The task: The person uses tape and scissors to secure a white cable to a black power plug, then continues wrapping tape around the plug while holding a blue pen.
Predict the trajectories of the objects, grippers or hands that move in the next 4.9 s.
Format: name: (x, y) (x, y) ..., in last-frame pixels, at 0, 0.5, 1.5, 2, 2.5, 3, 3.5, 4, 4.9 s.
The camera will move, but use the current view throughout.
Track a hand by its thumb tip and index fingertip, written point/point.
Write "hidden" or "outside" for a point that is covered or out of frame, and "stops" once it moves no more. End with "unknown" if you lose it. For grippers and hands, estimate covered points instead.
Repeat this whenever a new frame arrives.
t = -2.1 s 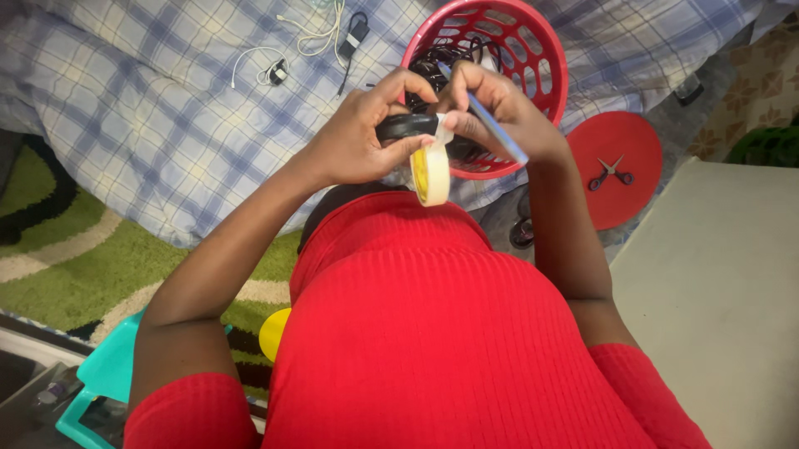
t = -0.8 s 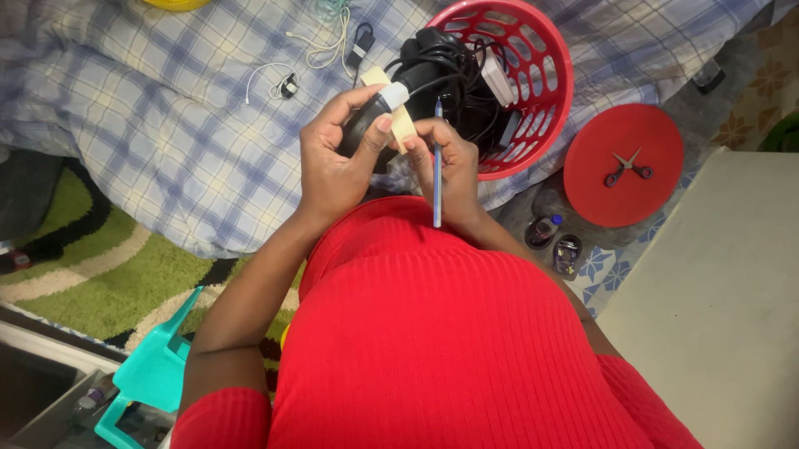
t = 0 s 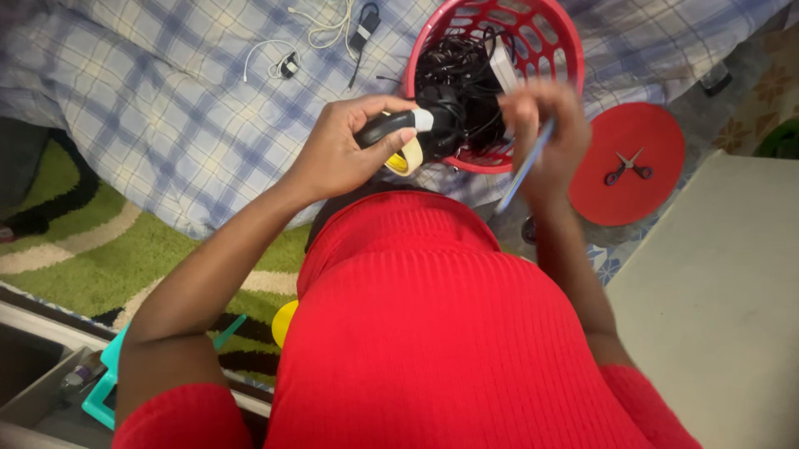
black headset with wrapped cable: (422, 125) (413, 160) (422, 165) (414, 171) (407, 157) (381, 122) (375, 100) (389, 85) (420, 45)
roll of masking tape: (402, 155) (394, 186) (388, 126) (413, 82) (471, 70) (507, 138) (474, 160) (437, 158) (490, 92)
blue pen: (527, 165) (418, 105) (433, 72) (488, 53) (572, 74) (602, 171) (528, 195) (499, 193) hidden
left hand: (409, 135)/(417, 112) (411, 169)/(420, 152) (417, 181)/(431, 163) (405, 184)/(417, 165) (391, 179)/(404, 148) (367, 121)/(365, 104) (340, 105)/(338, 88) (365, 106)/(357, 83) (393, 73)/(376, 50)
right hand: (520, 103)/(518, 98) (378, 121)/(409, 102) (377, 103)/(406, 97) (430, 37)/(449, 50) (522, 33)/(515, 24) (563, 122)/(570, 137) (488, 157)/(514, 164) (462, 166)/(475, 167) (638, 142)/(666, 119)

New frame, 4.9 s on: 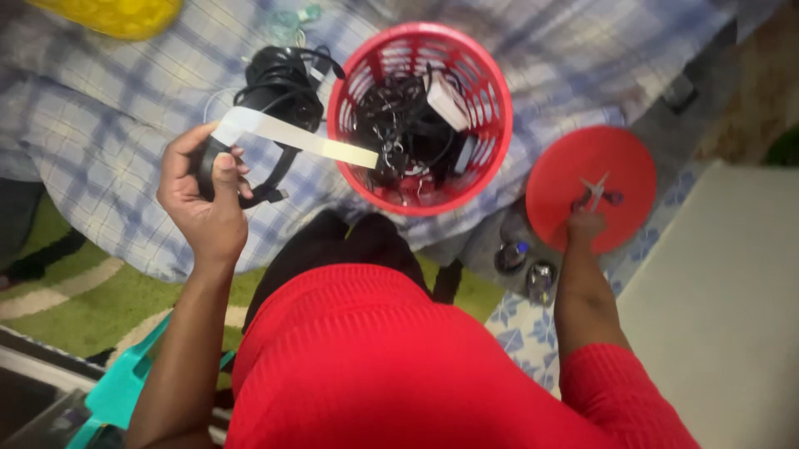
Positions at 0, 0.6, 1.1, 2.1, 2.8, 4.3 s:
black headset with wrapped cable: (262, 118) (246, 125) (221, 120) (83, 143) (80, 125) (55, 128)
roll of masking tape: (351, 155) (343, 148) (326, 144) (183, 174) (146, 184) (137, 179)
blue pen: hidden hidden (584, 191) hidden (349, 244) hidden
scissors with dark handles: (595, 193) (590, 193) (582, 194) (367, 224) (324, 244) (334, 293)
left hand: (228, 150)/(215, 128) (208, 154)/(193, 131) (180, 155)/(167, 138) (49, 173)/(46, 145) (52, 153)/(45, 131) (12, 155)/(10, 133)
right hand: (575, 176)/(600, 152) (566, 193)/(592, 193) (571, 180)/(576, 185) (359, 231)/(361, 262) (323, 275)/(319, 260) (365, 257)/(331, 276)

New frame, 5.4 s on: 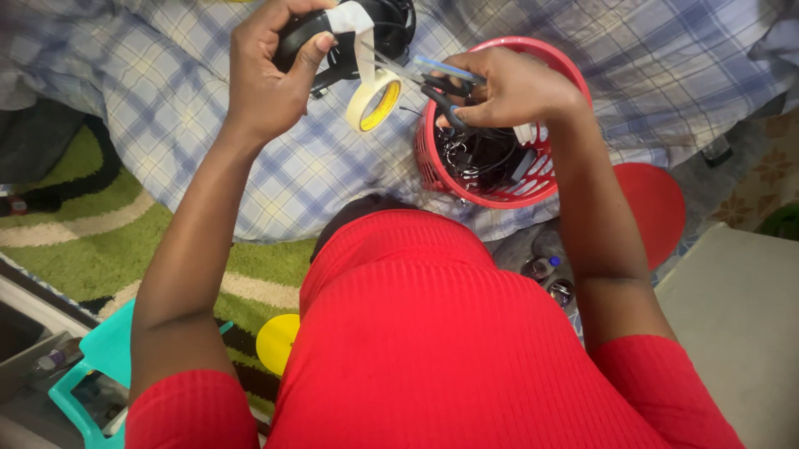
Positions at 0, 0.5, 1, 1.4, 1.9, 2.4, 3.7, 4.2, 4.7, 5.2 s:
black headset with wrapped cable: (347, 35) (368, 41) (378, 51) (381, 61) (379, 70) (379, 71) (368, 59) (365, 55) (365, 47) (353, 58)
roll of masking tape: (375, 101) (385, 110) (392, 121) (392, 132) (390, 133) (389, 133) (391, 111) (389, 110) (390, 107) (387, 117)
blue pen: (447, 69) (460, 61) (470, 70) (472, 79) (470, 84) (465, 86) (595, 228) (642, 232) (432, 128) (408, 105)
scissors with dark handles: (424, 82) (437, 77) (442, 85) (442, 94) (441, 100) (440, 102) (582, 225) (607, 240) (599, 237) (599, 237)
left hand: (336, 34)/(331, 18) (352, 45)/(352, 25) (367, 54)/(364, 36) (367, 63)/(364, 46) (369, 75)/(369, 56) (363, 76)/(368, 56) (348, 55)/(345, 42) (343, 55)/(337, 45) (349, 53)/(344, 32) (334, 56)/(330, 40)
right hand: (454, 119)/(433, 85) (480, 107)/(451, 81) (490, 113)/(458, 82) (496, 111)/(462, 86) (494, 112)/(463, 95) (492, 114)/(451, 91) (570, 210)/(582, 218) (618, 215)/(616, 229) (387, 123)/(412, 85) (382, 96)/(388, 84)

